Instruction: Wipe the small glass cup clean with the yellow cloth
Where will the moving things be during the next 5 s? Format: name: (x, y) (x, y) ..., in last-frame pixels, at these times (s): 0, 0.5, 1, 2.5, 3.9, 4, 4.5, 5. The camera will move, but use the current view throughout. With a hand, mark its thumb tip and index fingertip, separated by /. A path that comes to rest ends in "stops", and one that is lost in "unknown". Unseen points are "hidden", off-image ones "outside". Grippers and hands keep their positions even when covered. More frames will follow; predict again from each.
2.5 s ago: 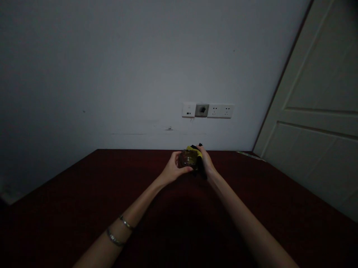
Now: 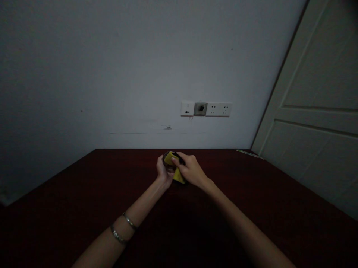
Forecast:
small glass cup: (169, 162) (171, 162) (172, 161) (174, 163) (196, 165) (208, 165) (246, 176) (241, 177)
yellow cloth with black trim: (177, 170) (179, 157) (179, 162) (185, 187) stops
right hand: (174, 160)/(168, 158) (180, 165)/(169, 152) (179, 173)/(167, 169) (189, 177)/(180, 164) (197, 174)/(197, 151) (209, 174)/(209, 152) (245, 179)/(250, 165) (240, 185)/(241, 165)

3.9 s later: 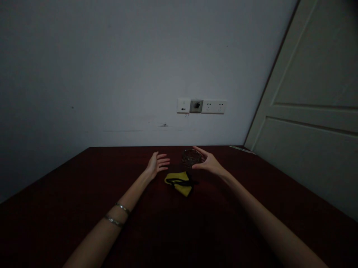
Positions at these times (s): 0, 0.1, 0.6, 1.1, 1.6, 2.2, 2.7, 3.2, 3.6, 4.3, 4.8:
small glass cup: (191, 159) (202, 159) (237, 169) (232, 170) (228, 171) (251, 175) (247, 177) (246, 179) stops
left hand: (160, 153)/(167, 155) (158, 154)/(165, 155) (162, 158)/(167, 159) (212, 177)/(206, 162) (232, 183)/(228, 170) (257, 187)/(245, 171) (254, 189)/(242, 173) (253, 191)/(241, 175) (252, 191)/(240, 176) (225, 168)/(212, 153) (162, 160)/(157, 155)
right hand: (193, 167)/(192, 146) (203, 168)/(204, 147) (237, 172)/(242, 159) (233, 177)/(234, 159) (237, 184)/(230, 158) (262, 188)/(247, 163) (259, 189)/(245, 165) (258, 190)/(244, 167) (257, 191)/(243, 167) (262, 156)/(261, 141) (190, 170)/(186, 161)

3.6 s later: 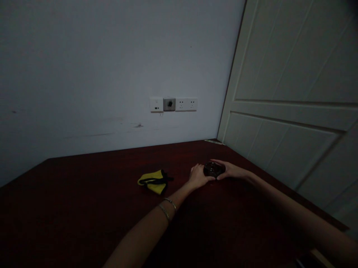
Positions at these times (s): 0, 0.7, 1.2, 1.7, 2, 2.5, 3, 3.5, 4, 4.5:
small glass cup: (214, 170) (212, 171) (212, 171) (212, 171) (212, 171) (212, 171) (212, 171) (215, 171) (213, 169) (173, 157)
left hand: (216, 179)/(207, 168) (190, 163)/(181, 150) (133, 163)/(129, 159) (136, 172)/(133, 168) (136, 173)/(133, 167) (135, 172)/(134, 168) (173, 162)/(167, 154) (219, 182)/(213, 169) (217, 178)/(212, 168) (172, 166)/(172, 154)
right hand: (218, 179)/(209, 159) (218, 147)/(219, 135) (161, 169)/(158, 161) (162, 171)/(159, 166) (163, 171)/(160, 167) (165, 169)/(160, 165) (221, 165)/(221, 146) (223, 182)/(220, 165) (217, 179)/(215, 166) (173, 167)/(176, 155)

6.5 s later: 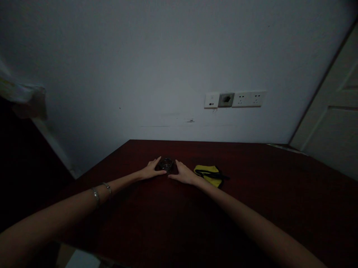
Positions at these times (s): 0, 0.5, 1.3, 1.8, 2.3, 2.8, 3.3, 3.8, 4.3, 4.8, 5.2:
yellow cloth with black trim: (210, 175) (210, 175) (208, 175) (210, 173) (200, 162) (181, 175) (172, 172) (169, 169) stops
left hand: (166, 172)/(162, 157) (173, 161)/(175, 150) (194, 178)/(198, 170) (198, 173)/(204, 156) (194, 175)/(198, 174) (167, 185)/(166, 185) (151, 180)/(152, 177) (153, 170)/(153, 167) (155, 166)/(158, 160) (158, 155)/(162, 159) (158, 156)/(163, 159)
right hand: (169, 178)/(171, 162) (214, 165)/(212, 161) (215, 173)/(213, 167) (212, 163)/(206, 155) (220, 142)/(214, 132) (204, 171)/(198, 166) (194, 169)/(190, 167) (186, 161)/(183, 158) (175, 157)/(173, 154) (172, 156)/(172, 154) (174, 154)/(172, 152)

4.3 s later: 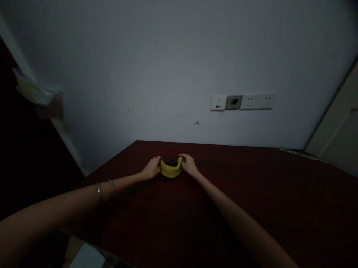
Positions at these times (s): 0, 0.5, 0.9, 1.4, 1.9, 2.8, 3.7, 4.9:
small glass cup: (172, 164) (172, 163) (171, 164) (184, 163) (223, 169) (219, 172) stops
yellow cloth with black trim: (171, 170) (172, 171) (171, 172) (184, 171) (221, 177) (217, 181) stops
left hand: (159, 167)/(163, 161) (163, 156)/(166, 161) (163, 157)/(167, 160) (175, 155)/(179, 156) (210, 158)/(213, 159) (207, 162)/(211, 165) (209, 164)/(214, 168) (207, 168)/(207, 165)
right hand: (180, 159)/(178, 156) (176, 158)/(177, 156) (179, 156)/(176, 154) (192, 156)/(189, 153) (234, 161)/(226, 157) (228, 165)/(221, 162) (227, 165)/(221, 162) (230, 166)/(225, 162)

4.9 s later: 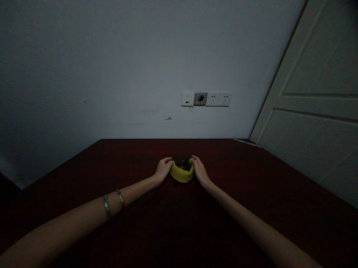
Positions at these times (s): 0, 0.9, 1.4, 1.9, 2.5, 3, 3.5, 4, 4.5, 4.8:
small glass cup: (183, 166) (183, 166) (183, 166) (183, 166) (183, 166) (183, 168) (184, 165) (183, 158) (184, 160) (184, 161)
yellow cloth with black trim: (182, 175) (184, 167) (196, 133) (192, 133) (203, 129) (208, 130) (205, 130) (196, 137) (191, 153) (189, 155)
left hand: (173, 162)/(174, 159) (172, 139)/(175, 137) (200, 129)/(194, 120) (192, 130)/(190, 125) (187, 153)/(185, 142) (185, 180)/(181, 162) (189, 175)/(182, 163) (189, 165)/(181, 153) (191, 169)/(183, 153) (190, 172)/(183, 156)
right hand: (193, 159)/(190, 155) (190, 160)/(190, 162) (202, 120)/(202, 122) (194, 135)/(196, 123) (204, 130)/(205, 125) (209, 128)/(208, 126) (205, 130)/(206, 125) (201, 144)/(195, 131) (196, 163)/(186, 164) (193, 165)/(184, 167)

